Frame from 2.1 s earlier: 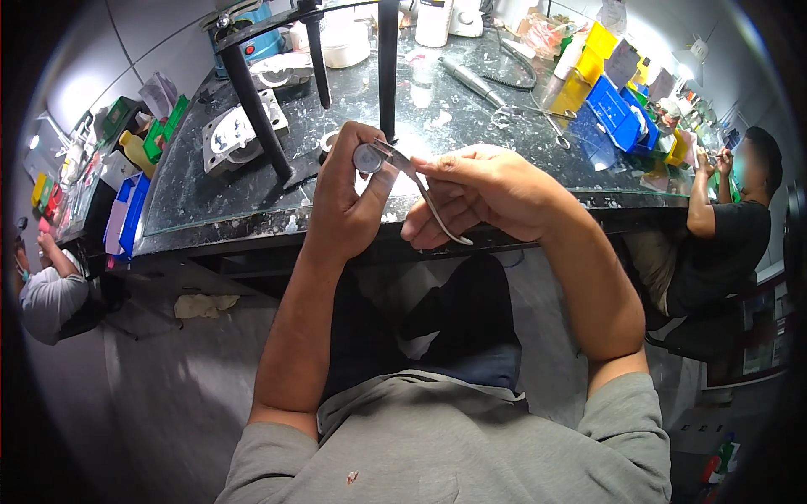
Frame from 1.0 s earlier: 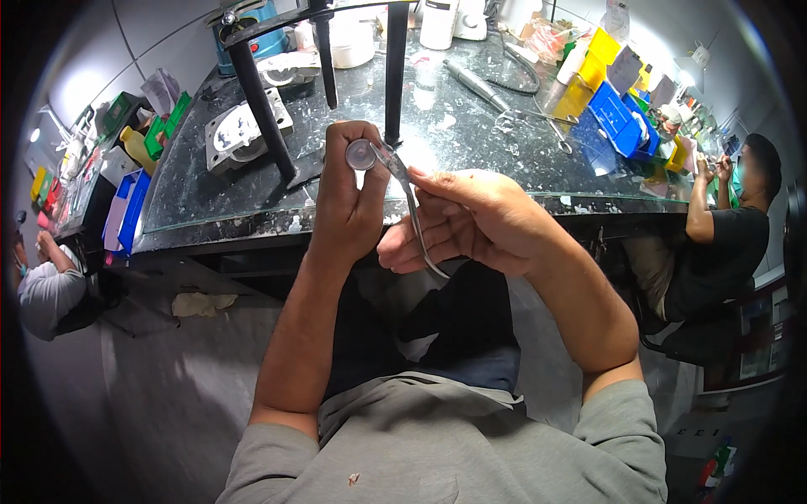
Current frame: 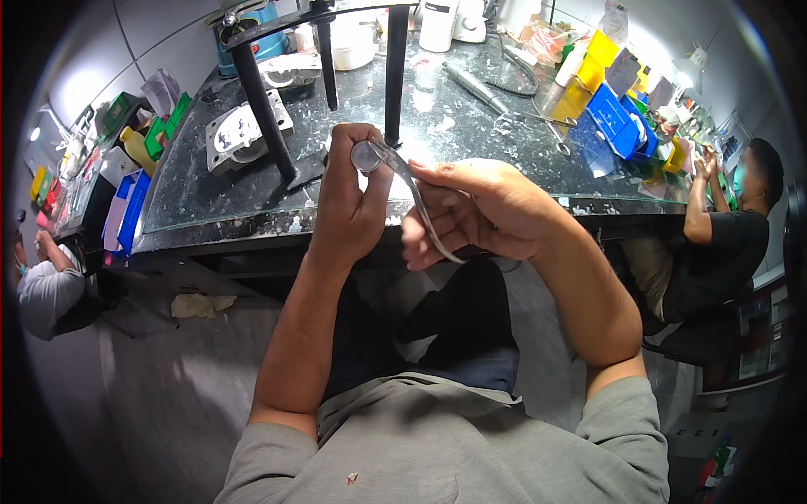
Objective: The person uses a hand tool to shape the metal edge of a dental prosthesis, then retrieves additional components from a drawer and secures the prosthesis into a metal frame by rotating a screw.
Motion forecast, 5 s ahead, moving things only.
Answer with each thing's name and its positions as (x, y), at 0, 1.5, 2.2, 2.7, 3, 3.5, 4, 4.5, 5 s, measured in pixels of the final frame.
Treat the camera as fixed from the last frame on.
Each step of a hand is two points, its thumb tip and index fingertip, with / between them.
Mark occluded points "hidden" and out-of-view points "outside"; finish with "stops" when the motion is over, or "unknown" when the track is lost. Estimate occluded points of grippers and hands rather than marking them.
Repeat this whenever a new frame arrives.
steel pliers: (415, 194) (427, 183) (406, 200) (412, 196) (420, 192) (426, 186) (429, 184) (408, 190) (419, 186)
left hand: (380, 160)/(378, 140) (392, 172)/(389, 148) (378, 172)/(376, 147) (381, 172)/(378, 147) (381, 173)/(380, 150) (386, 176)/(386, 152) (390, 177)/(389, 155) (379, 159)/(375, 138) (384, 164)/(379, 145)
right hand: (425, 153)/(415, 204) (430, 160)/(456, 200) (422, 162)/(418, 217) (420, 165)/(417, 214) (420, 172)/(419, 209) (420, 169)/(432, 211) (424, 160)/(438, 202) (417, 156)/(406, 207) (420, 164)/(417, 208)

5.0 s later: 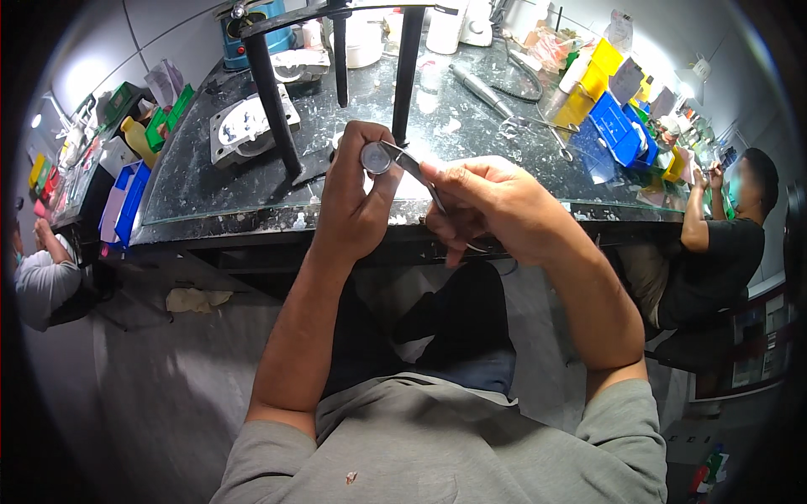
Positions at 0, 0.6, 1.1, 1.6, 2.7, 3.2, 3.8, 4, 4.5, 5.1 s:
steel pliers: (427, 186) (433, 187) (406, 203) (416, 194) (428, 191) (408, 195) (418, 194) (417, 192) (425, 189) (407, 197)
right hand: (431, 164)/(425, 208) (429, 163)/(443, 208) (425, 166)/(407, 220) (426, 169)/(418, 217) (432, 156)/(443, 205) (426, 165)/(421, 213) (429, 166)/(425, 216) (425, 169)/(430, 217) (432, 158)/(441, 205) (425, 170)/(400, 215)

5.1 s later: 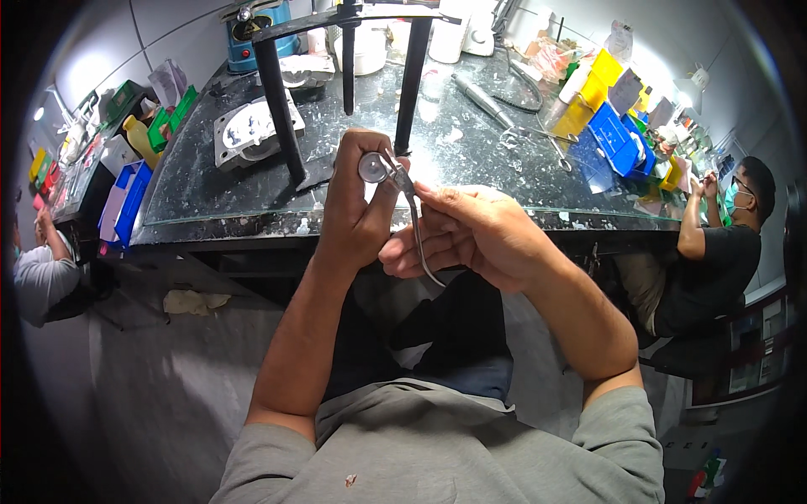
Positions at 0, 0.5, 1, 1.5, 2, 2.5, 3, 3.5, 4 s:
steel pliers: (412, 205) (418, 202) (428, 197) (414, 206) (420, 202) (424, 202) (428, 200) (429, 193) (437, 202)
left hand: (394, 168)/(390, 153) (397, 171)/(391, 156) (405, 173)/(395, 156) (391, 171)/(387, 151) (393, 171)/(391, 155) (398, 174)/(391, 157) (401, 175)/(393, 156) (403, 179)/(395, 160) (408, 183)/(403, 165)
right hand: (430, 179)/(404, 223) (432, 173)/(429, 219) (427, 177)/(437, 220) (428, 180)/(411, 227) (432, 175)/(423, 222) (434, 171)/(420, 211) (431, 172)/(424, 215) (428, 181)/(438, 222) (440, 172)/(438, 220)

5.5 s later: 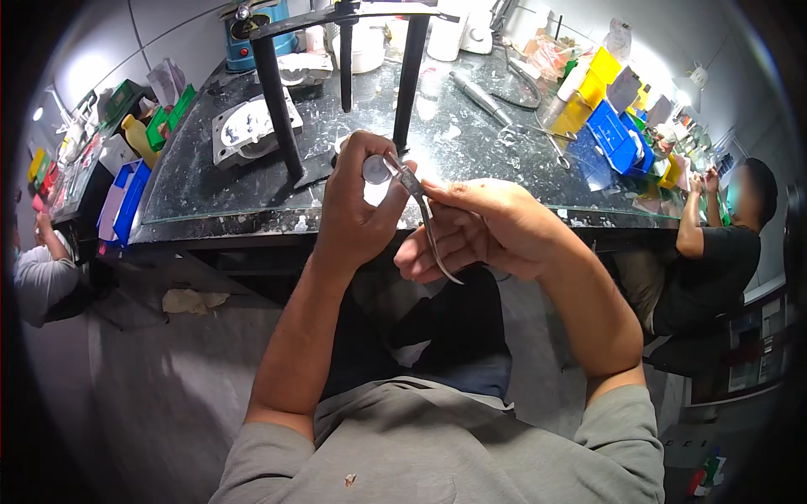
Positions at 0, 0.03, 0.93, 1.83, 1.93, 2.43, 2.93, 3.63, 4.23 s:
silver metal tube: (376, 170) (377, 170) (378, 170) (369, 159) (369, 158) (370, 161) (371, 162) (377, 159) (326, 125)
steel pliers: (422, 207) (424, 208) (425, 201) (415, 197) (415, 199) (415, 197) (418, 198) (488, 158) (506, 171)
left hand: (400, 172)/(390, 156) (400, 173)/(390, 157) (403, 173)/(391, 158) (390, 161)/(380, 138) (394, 163)/(380, 142) (396, 167)/(380, 143) (396, 166)/(384, 145) (401, 157)/(396, 155) (336, 129)/(325, 113)
right hand: (436, 172)/(421, 223) (436, 172)/(421, 226) (435, 175)/(426, 224) (430, 172)/(417, 214) (429, 175)/(414, 215) (426, 173)/(411, 216) (428, 169)/(412, 211) (495, 163)/(506, 175) (497, 167)/(508, 169)

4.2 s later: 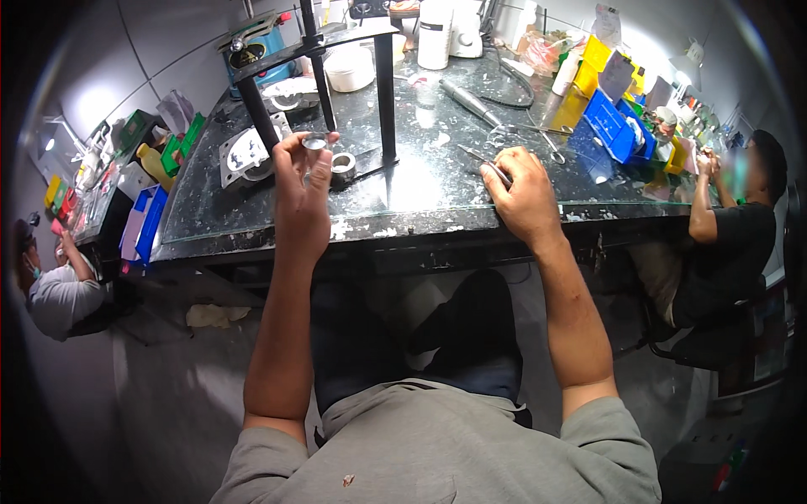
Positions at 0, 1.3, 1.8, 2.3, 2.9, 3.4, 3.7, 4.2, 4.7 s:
silver metal tube: (314, 146) (326, 144) (328, 147) (340, 148) stops
steel pliers: (497, 171) (498, 171) (500, 169) (505, 160) (513, 154) (528, 152) hidden hidden hidden
grey drawer: hidden hidden hidden hidden (144, 314) (144, 314) (194, 296) (175, 305) (192, 359)
left hand: (324, 149)/(314, 135) (336, 143)/(324, 137) (343, 152)/(318, 126) (355, 157)/(339, 132) (360, 165)/(350, 135) (190, 279)/(184, 284) (163, 271)/(176, 269) (149, 309)/(164, 315) (150, 387)/(161, 387)
right hand: (486, 169)/(499, 169) (488, 167)/(500, 170) (490, 166)/(501, 168) (499, 163)/(512, 172) (517, 154)/(516, 155) (520, 157)/(529, 162) (437, 249)/(440, 248) (193, 238)/(201, 222) (195, 240)/(200, 223)

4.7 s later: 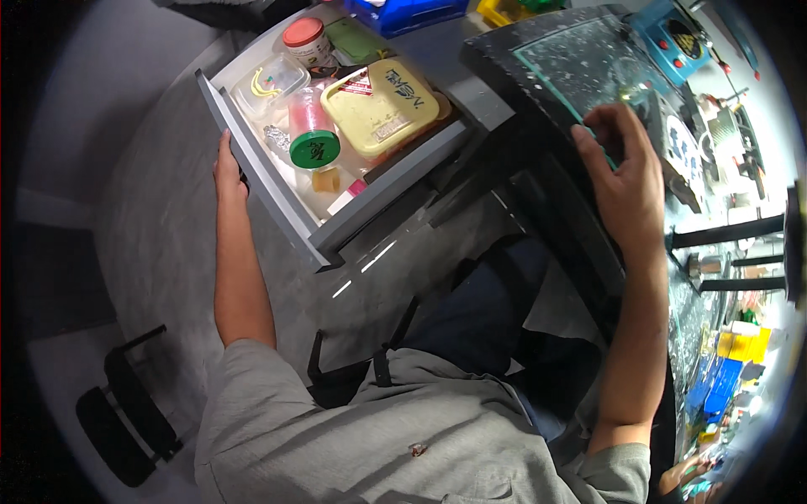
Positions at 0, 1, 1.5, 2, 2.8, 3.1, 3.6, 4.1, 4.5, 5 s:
silver metal tube: (711, 266) (711, 266) (711, 266) (711, 266) (711, 266) (711, 266) (711, 266) (696, 226) (699, 237) (709, 252)
plastic tub with yellow lid: (381, 107) (284, 68) (249, 71) (256, 76) (288, 69) (356, 121) (464, 168) stops
short metal plunger piece: hidden hidden hidden hidden (354, 94) (483, 218) (671, 367) (721, 260) (717, 250) (718, 254)
left hand: (226, 125)/(238, 132) (240, 57)/(256, 70) (204, 88)/(221, 88) (210, 84)/(226, 90) (241, 68)/(254, 74) (320, 88)/(320, 95) (570, 158)/(587, 136) (695, 246)/(696, 229) (704, 253)/(696, 241) (717, 270)/(722, 242)
right hand: (584, 128)/(597, 120) (583, 129)/(602, 111) (406, 110)/(411, 97) (322, 118)/(324, 102) (345, 102)/(351, 87) (494, 217)/(489, 200) (688, 380)/(692, 339) (716, 263)/(723, 253) (714, 259)/(719, 257) (717, 277)/(723, 263)

